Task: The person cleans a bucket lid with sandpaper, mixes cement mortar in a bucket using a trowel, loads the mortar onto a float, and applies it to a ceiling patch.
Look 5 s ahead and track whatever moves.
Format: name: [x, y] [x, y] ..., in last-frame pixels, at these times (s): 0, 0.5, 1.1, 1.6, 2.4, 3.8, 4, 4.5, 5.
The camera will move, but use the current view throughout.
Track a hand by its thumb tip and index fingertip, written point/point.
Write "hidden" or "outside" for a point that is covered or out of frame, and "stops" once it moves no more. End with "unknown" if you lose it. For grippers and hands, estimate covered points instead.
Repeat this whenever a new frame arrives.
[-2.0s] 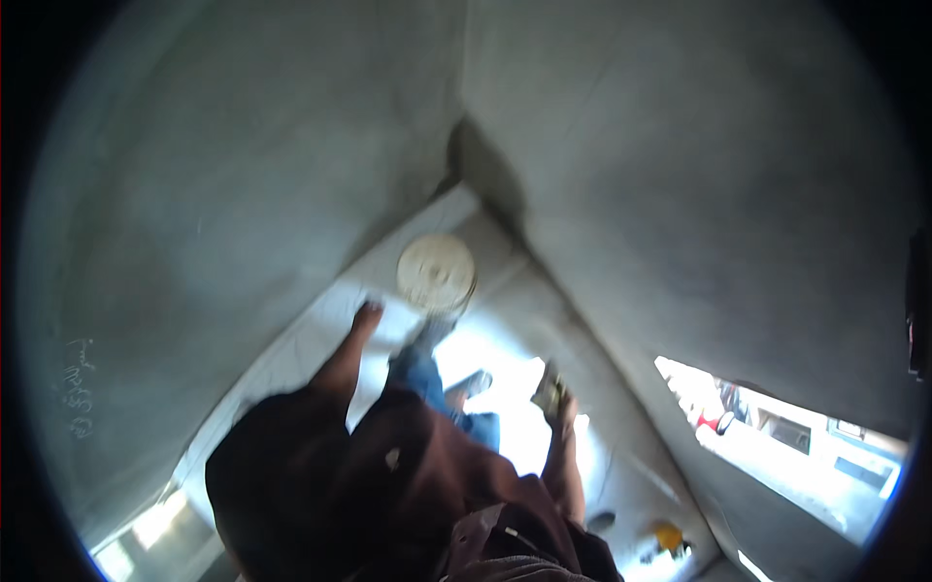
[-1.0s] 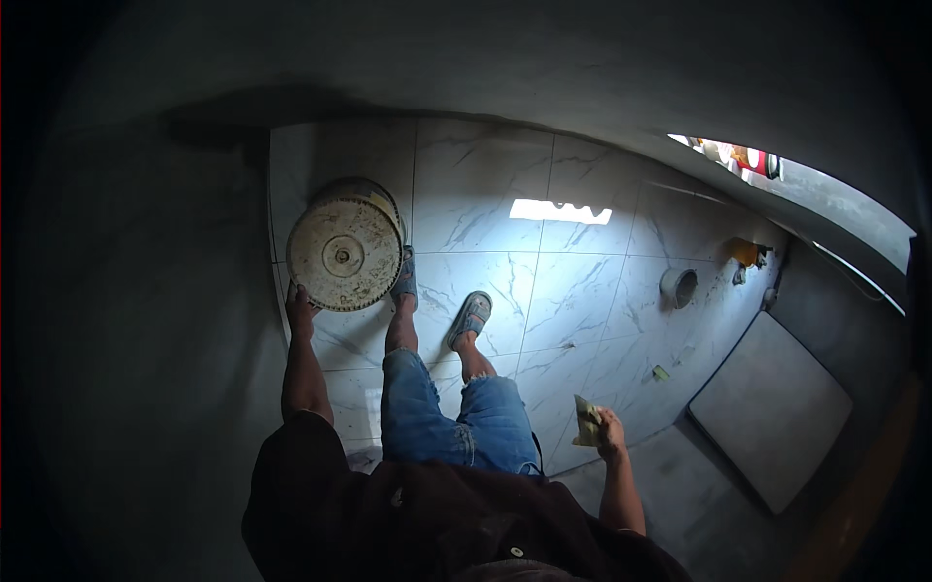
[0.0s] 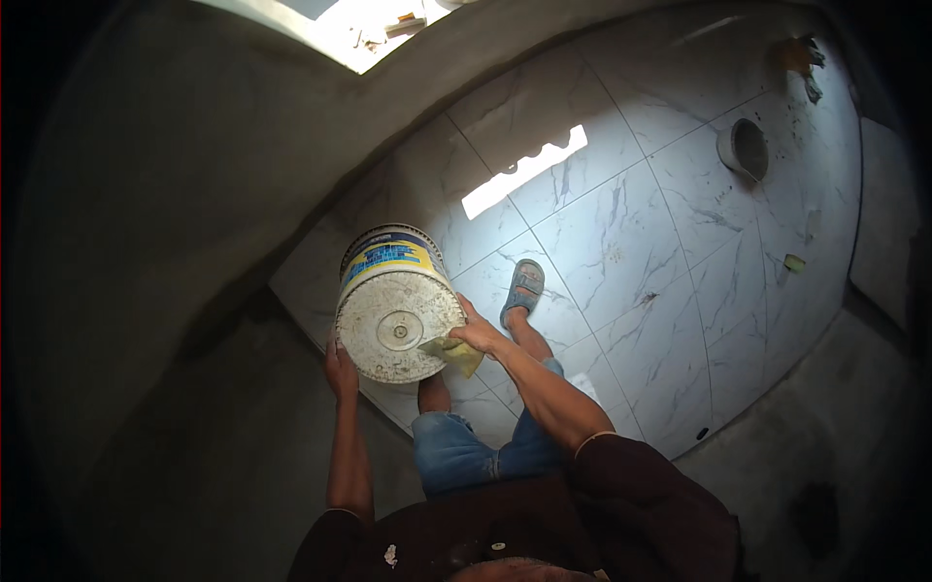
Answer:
large white paint bucket with yellow and blue label: [398, 308] hidden hidden hidden hidden hidden hidden [777, 52] [777, 52]

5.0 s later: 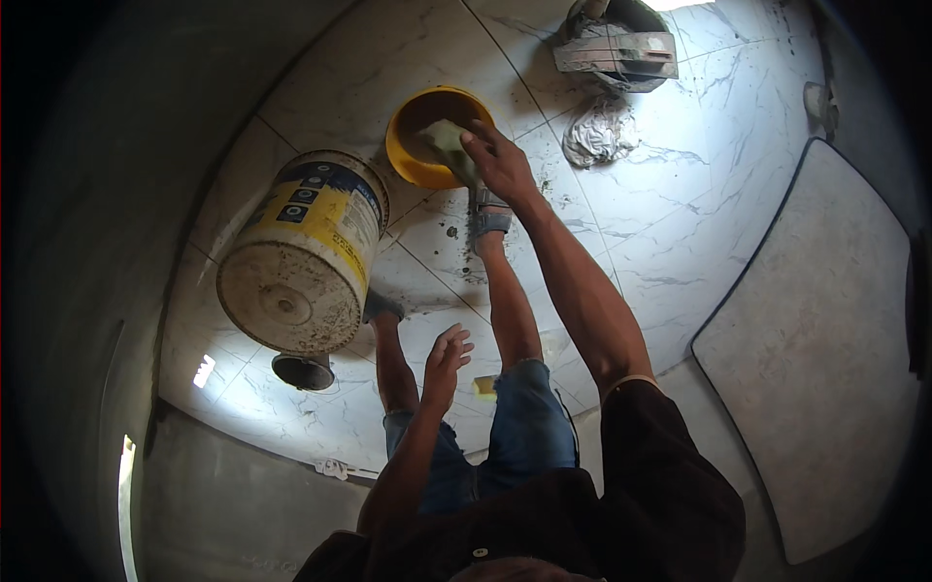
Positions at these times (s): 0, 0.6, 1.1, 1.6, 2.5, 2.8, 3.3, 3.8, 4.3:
flat rectangular plastering float: [616, 55] [618, 46] [678, 157] [468, 224] [492, 323] [488, 310] [429, 346] [442, 342] [450, 332]
dark mortar bucket: [617, 44] [617, 44] [617, 44] [712, 18] [613, 89] [592, 107] [554, 117] stops
pointed trowel with wooden handle: [593, 12] [593, 12] [593, 12] [593, 12] [593, 12] [593, 12] [533, 143] [574, 149] [558, 121]
left hand: [458, 339]/[460, 326] [499, 262]/[494, 262] [724, 178]/[712, 180] [555, 194]/[540, 197] [530, 355]/[514, 348] [511, 333]/[506, 329] [420, 386]/[414, 380] [427, 377]/[421, 372] [447, 360]/[441, 355]
right hand: [469, 137]/[477, 132] [669, 47]/[663, 31] [752, 179]/[757, 159] [685, 19]/[689, 14] [636, 104]/[650, 125] [626, 68]/[641, 51] [543, 177]/[552, 192] [601, 184]/[597, 180] [582, 159]/[577, 157]

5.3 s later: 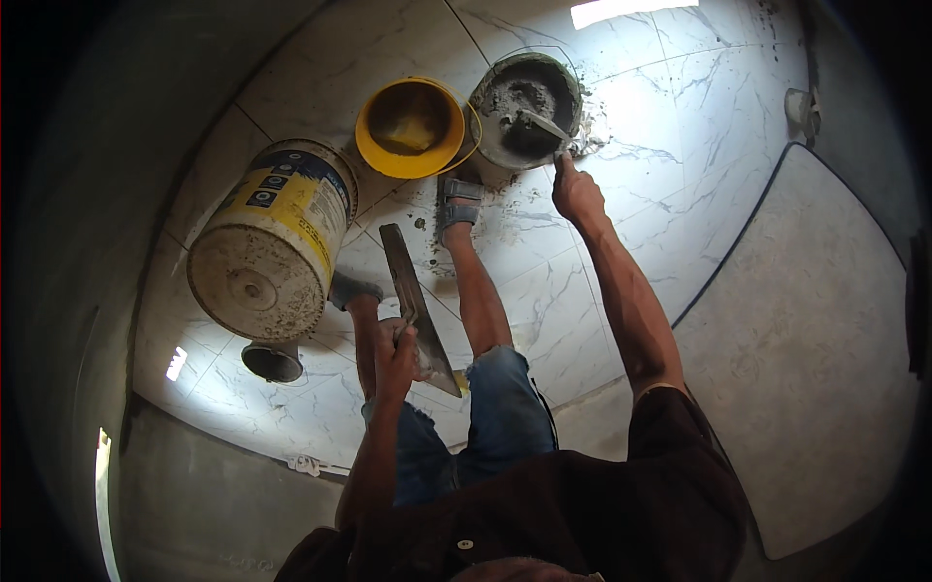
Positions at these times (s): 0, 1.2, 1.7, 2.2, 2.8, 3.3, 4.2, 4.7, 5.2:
flat rectangular plastering float: [418, 310] [455, 329] [410, 406] [426, 362] [437, 297] [436, 324] [421, 333] [434, 334] [440, 336]
pointed trowel with wooden handle: [553, 132] [541, 129] [497, 224] [503, 231] [515, 228] [510, 251] [479, 267] [507, 263] [518, 271]
left hand: [411, 328]/[407, 324] [445, 349]/[443, 343] [406, 419]/[404, 414] [419, 374]/[413, 369] [430, 307]/[424, 303] [430, 332]/[424, 326] [420, 341]/[411, 336] [431, 341]/[418, 335] [428, 341]/[428, 327]
right hand: [561, 166]/[563, 155] [539, 153]/[542, 154] [499, 240]/[500, 245] [518, 251]/[519, 238] [547, 241]/[536, 230] [542, 261]/[530, 251] [507, 275]/[498, 269] [537, 277]/[525, 265] [547, 280]/[536, 271]

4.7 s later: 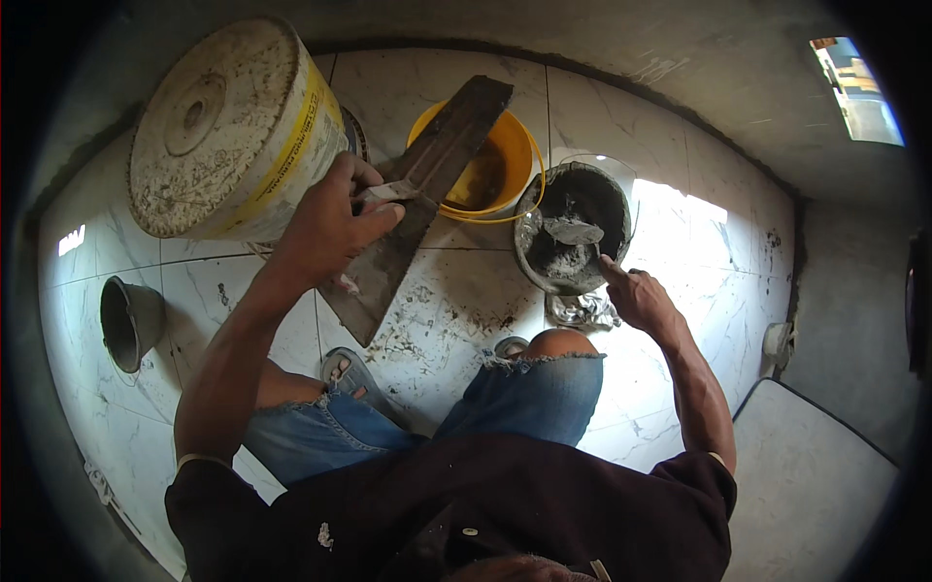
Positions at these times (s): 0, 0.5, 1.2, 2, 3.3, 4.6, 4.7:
flat rectangular plastering float: [414, 199] [421, 217] [527, 197] [659, 180] [643, 174] [651, 168] [655, 166]
pointed trowel with wooden handle: [581, 236] [612, 230] [639, 238] [628, 258] [636, 256] [626, 303] [639, 317]
left hand: [392, 208]/[373, 184] [403, 174]/[415, 176] [526, 173]/[524, 179] [658, 152]/[659, 162] [647, 138]/[640, 148] [646, 150]/[650, 165] [651, 144]/[653, 157]
right hand: [619, 286]/[606, 257] [655, 267]/[636, 249] [660, 299]/[668, 274] [628, 304]/[635, 291] [646, 300]/[635, 301] [622, 334]/[631, 323] [635, 350]/[645, 342]

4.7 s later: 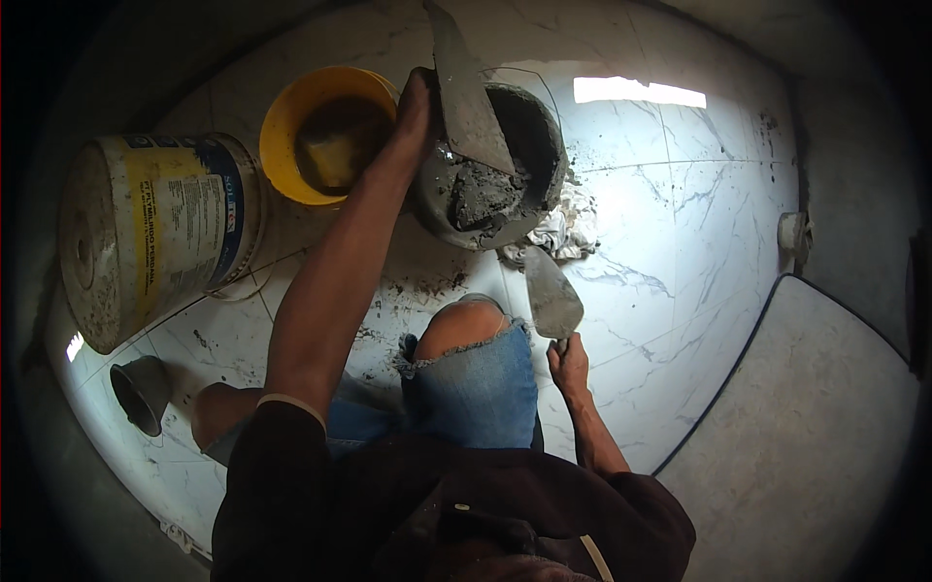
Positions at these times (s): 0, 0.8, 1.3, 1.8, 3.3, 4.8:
flat rectangular plastering float: [467, 96] [408, 301] [443, 313] [448, 285] [449, 295] [434, 236]
pointed trowel with wooden handle: [553, 300] [516, 403] [524, 307] [524, 295] [525, 237] [578, 293]
left hand: [440, 69]/[464, 83] [423, 327]/[459, 282] [463, 347]/[481, 294] [471, 326]/[486, 278] [476, 305]/[489, 244] [481, 261]/[512, 220]
right hand: [553, 346]/[566, 333] [576, 469]/[575, 433] [578, 383]/[584, 370] [580, 363]/[583, 352] [561, 298]/[568, 292] [625, 340]/[592, 348]

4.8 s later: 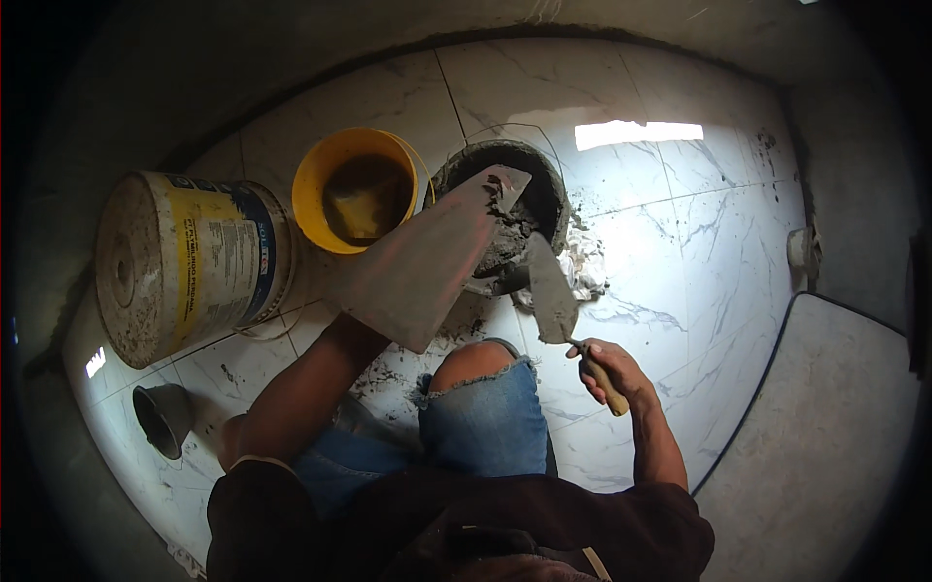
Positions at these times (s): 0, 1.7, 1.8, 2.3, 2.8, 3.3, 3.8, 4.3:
flat rectangular plastering float: [430, 258] [418, 280] [417, 282] [439, 307] [423, 294] [418, 293] [397, 281] [400, 289]
pointed trowel with wooden handle: [555, 303] [529, 304] [537, 268] [513, 271] [481, 277] [507, 234] [498, 251] [512, 221]
left hand: [462, 273]/[486, 244] [445, 263]/[464, 229] [465, 277]/[478, 228] [453, 307]/[469, 281] [434, 300]/[443, 263] [429, 293]/[439, 264] [413, 276]/[425, 262] [409, 259]/[423, 252]
right hand: [597, 338]/[572, 350] [567, 374]/[565, 345] [570, 344]/[573, 321] [548, 345]/[550, 316] [533, 337]/[537, 305] [535, 314]/[543, 284] [531, 320]/[539, 295] [528, 296]/[539, 272]

